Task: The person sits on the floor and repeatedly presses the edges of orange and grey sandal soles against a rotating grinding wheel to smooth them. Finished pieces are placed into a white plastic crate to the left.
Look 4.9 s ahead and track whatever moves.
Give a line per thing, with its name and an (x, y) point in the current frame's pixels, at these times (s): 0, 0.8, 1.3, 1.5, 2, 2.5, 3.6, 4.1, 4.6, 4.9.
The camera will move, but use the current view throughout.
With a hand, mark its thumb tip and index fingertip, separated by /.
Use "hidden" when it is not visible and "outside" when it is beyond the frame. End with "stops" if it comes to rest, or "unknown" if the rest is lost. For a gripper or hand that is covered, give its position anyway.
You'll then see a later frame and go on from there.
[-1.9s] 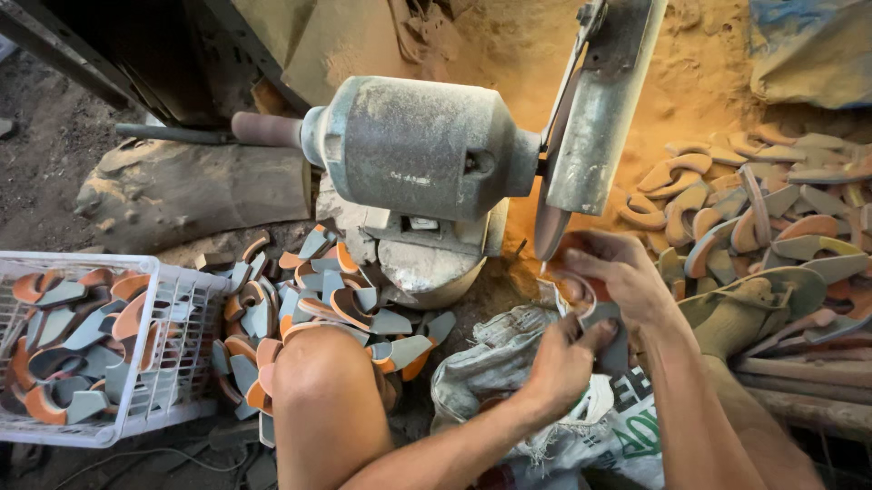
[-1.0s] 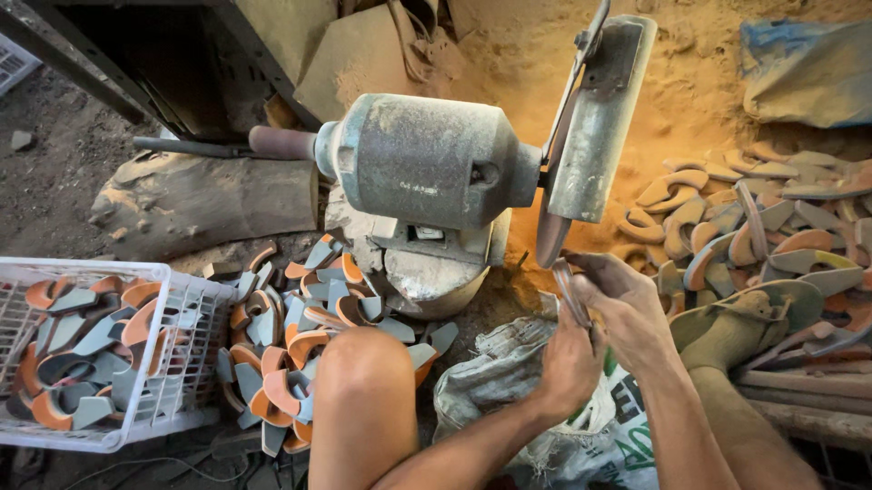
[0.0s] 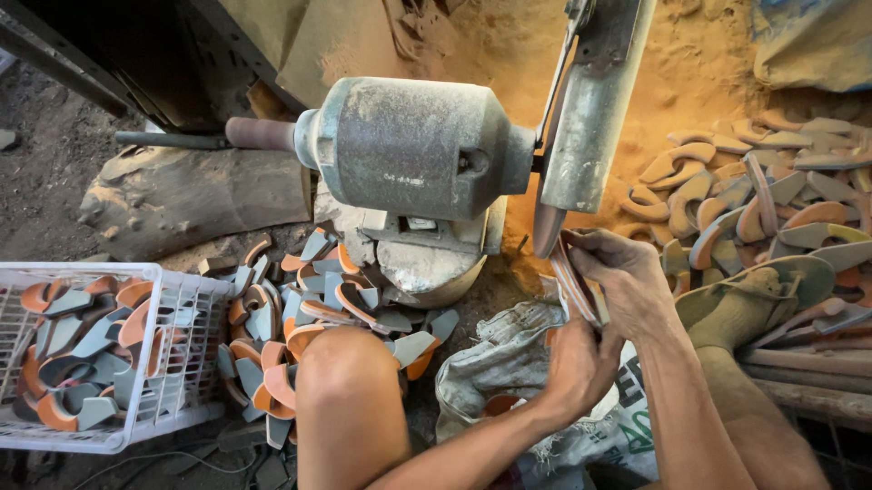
curved orange and grey sole piece: (572, 283) (554, 283) (550, 275) (550, 270) (548, 273) (511, 395) (577, 253) (581, 243) (583, 232) (573, 234)
left hand: (622, 324)/(610, 329) (569, 327)/(563, 313) (560, 310)/(554, 308) (562, 303)/(553, 310) (546, 316)/(523, 308) (477, 394)/(486, 377) (567, 272)/(568, 271) (571, 265)/(569, 267) (567, 262)/(576, 263) (571, 266)/(581, 267)
right hand: (575, 253)/(564, 240) (568, 245)/(570, 230) (568, 227)/(569, 212) (569, 223)/(570, 209) (573, 242)/(575, 235) (533, 416)/(518, 388) (618, 245)/(597, 251) (614, 237)/(595, 244) (603, 220)/(597, 230) (589, 218)/(587, 222)

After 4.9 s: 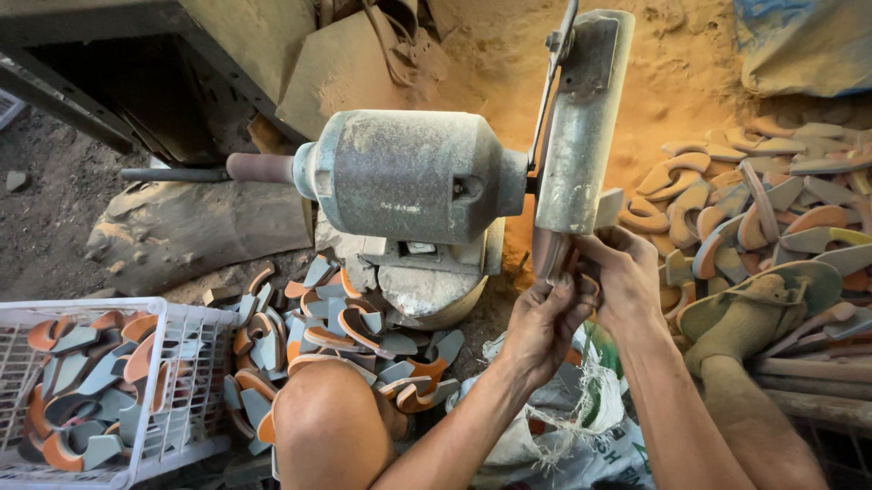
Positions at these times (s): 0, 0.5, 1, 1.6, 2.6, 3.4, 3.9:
curved orange and grey sole piece: (567, 248) (558, 273) (555, 288) (586, 319) (562, 264) (554, 274) (551, 277)
left hand: (566, 280)/(577, 280) (575, 295)/(584, 293) (576, 317)/(584, 311) (547, 353)/(528, 305) (545, 296)/(537, 291) (534, 302)/(522, 298) (526, 306)/(514, 306)
right hand: (582, 232)/(580, 235) (567, 239)/(562, 242) (550, 264)/(568, 277) (620, 285)/(594, 320) (576, 270)/(596, 224) (565, 275)/(576, 235) (557, 282)/(566, 245)

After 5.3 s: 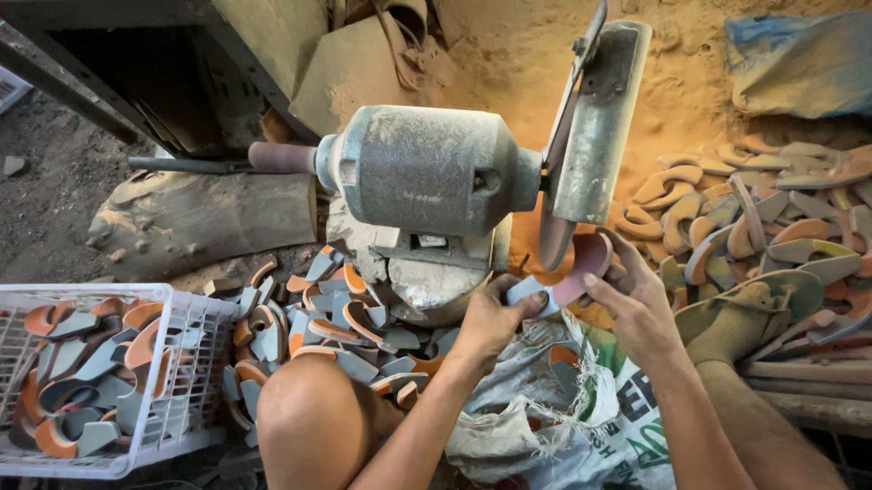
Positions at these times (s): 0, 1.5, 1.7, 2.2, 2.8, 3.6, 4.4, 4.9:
curved orange and grey sole piece: (567, 286) (549, 280) (545, 284) (535, 296) (546, 302) (360, 345) stops
left hand: (544, 295)/(534, 285) (514, 280)/(515, 278) (511, 280)/(510, 284) (499, 289)/(498, 292) (512, 306)/(496, 280) (459, 350)/(459, 348) (531, 385)/(542, 365) (596, 377)/(585, 342)
right hand: (589, 276)/(595, 232) (556, 283)/(583, 240) (549, 288)/(578, 246) (539, 305)/(571, 266) (567, 316)/(586, 283) outside/(548, 486) (564, 381)/(564, 362) (610, 296)/(590, 290)

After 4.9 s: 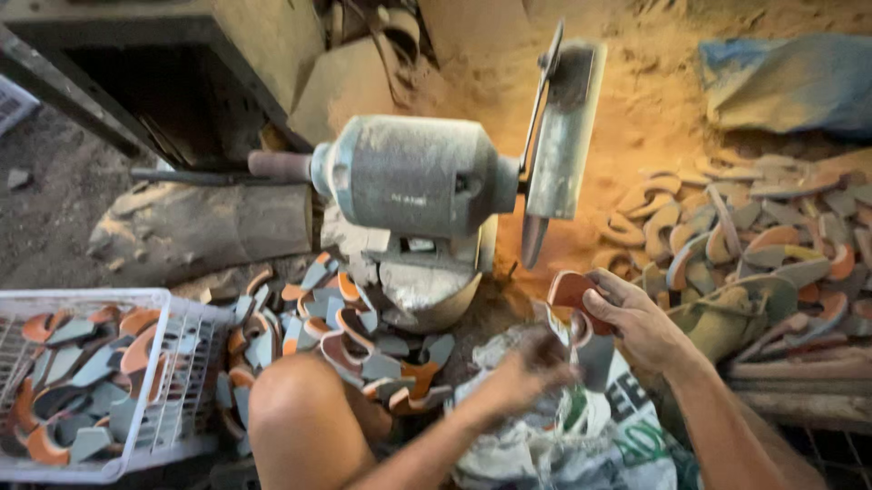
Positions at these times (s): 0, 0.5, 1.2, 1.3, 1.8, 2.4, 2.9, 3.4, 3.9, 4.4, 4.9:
curved orange and grey sole piece: (586, 320) (576, 298) (577, 290) (577, 290) (572, 300) (560, 285) (566, 287) (564, 288) (556, 287) (552, 282) (551, 276)
left hand: (574, 369)/(567, 339) (600, 334)/(612, 332) (600, 314)/(610, 315) (598, 317)/(611, 316) (580, 347)/(581, 345) (585, 326)/(567, 303) (606, 319)/(590, 300) (600, 335)/(589, 328) (576, 333)/(569, 329) (563, 324)/(561, 329) (558, 306)/(553, 314)
right hand: (588, 294)/(571, 290) (564, 261)/(548, 261) (557, 242)/(547, 247) (553, 245)/(543, 251) (580, 273)/(561, 272) (566, 277)/(560, 251) (565, 274)/(552, 256) (566, 270)/(554, 253) (562, 272)/(557, 250) (562, 265)/(559, 245) (561, 249)/(560, 233)

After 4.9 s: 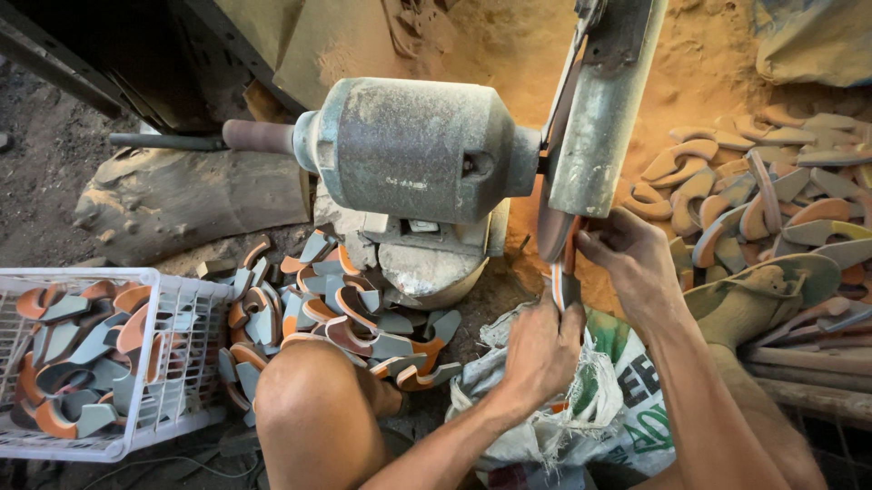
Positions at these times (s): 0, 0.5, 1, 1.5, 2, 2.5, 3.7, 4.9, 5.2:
curved orange and grey sole piece: (565, 269) (562, 265) (560, 298) (602, 258) (590, 239) (595, 230) (573, 262) (601, 306) (584, 271)
left hand: (573, 305)/(567, 312) (565, 301)/(552, 304) (509, 312)/(508, 277) (594, 290)/(590, 283) (583, 264)/(578, 266) (583, 258)/(586, 265) (587, 279)/(597, 282) (558, 328)/(559, 293) (555, 304)/(544, 297)
right hand: (579, 238)/(577, 219) (587, 234)/(583, 222) (596, 329)/(584, 308) (638, 244)/(616, 249) (626, 232)/(611, 238) (622, 218)/(609, 222) (578, 230)/(574, 231) (637, 238)/(593, 290) (622, 261)/(611, 242)

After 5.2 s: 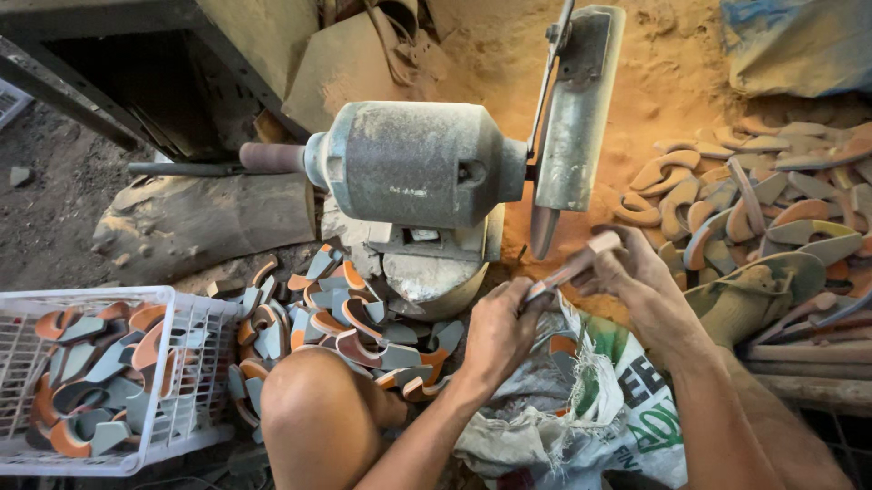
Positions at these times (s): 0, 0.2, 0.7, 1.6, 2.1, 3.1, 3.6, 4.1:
curved orange and grey sole piece: (570, 268) (564, 259) (555, 252) (547, 263) (542, 271) (559, 282) (554, 269) (547, 264)
left hand: (544, 300)/(534, 294) (542, 288)/(536, 281) (535, 278)/(532, 272) (524, 287)/(510, 283) (518, 295)/(503, 295) (531, 293)/(521, 279) (532, 278)/(531, 277) (524, 272)/(521, 274)
right hand: (603, 257)/(593, 241) (578, 263)/(594, 222) (572, 251)/(593, 207) (556, 262)/(573, 223) (549, 275)/(561, 241) (585, 267)/(584, 243) (577, 256)/(589, 208) (565, 260)/(580, 208)

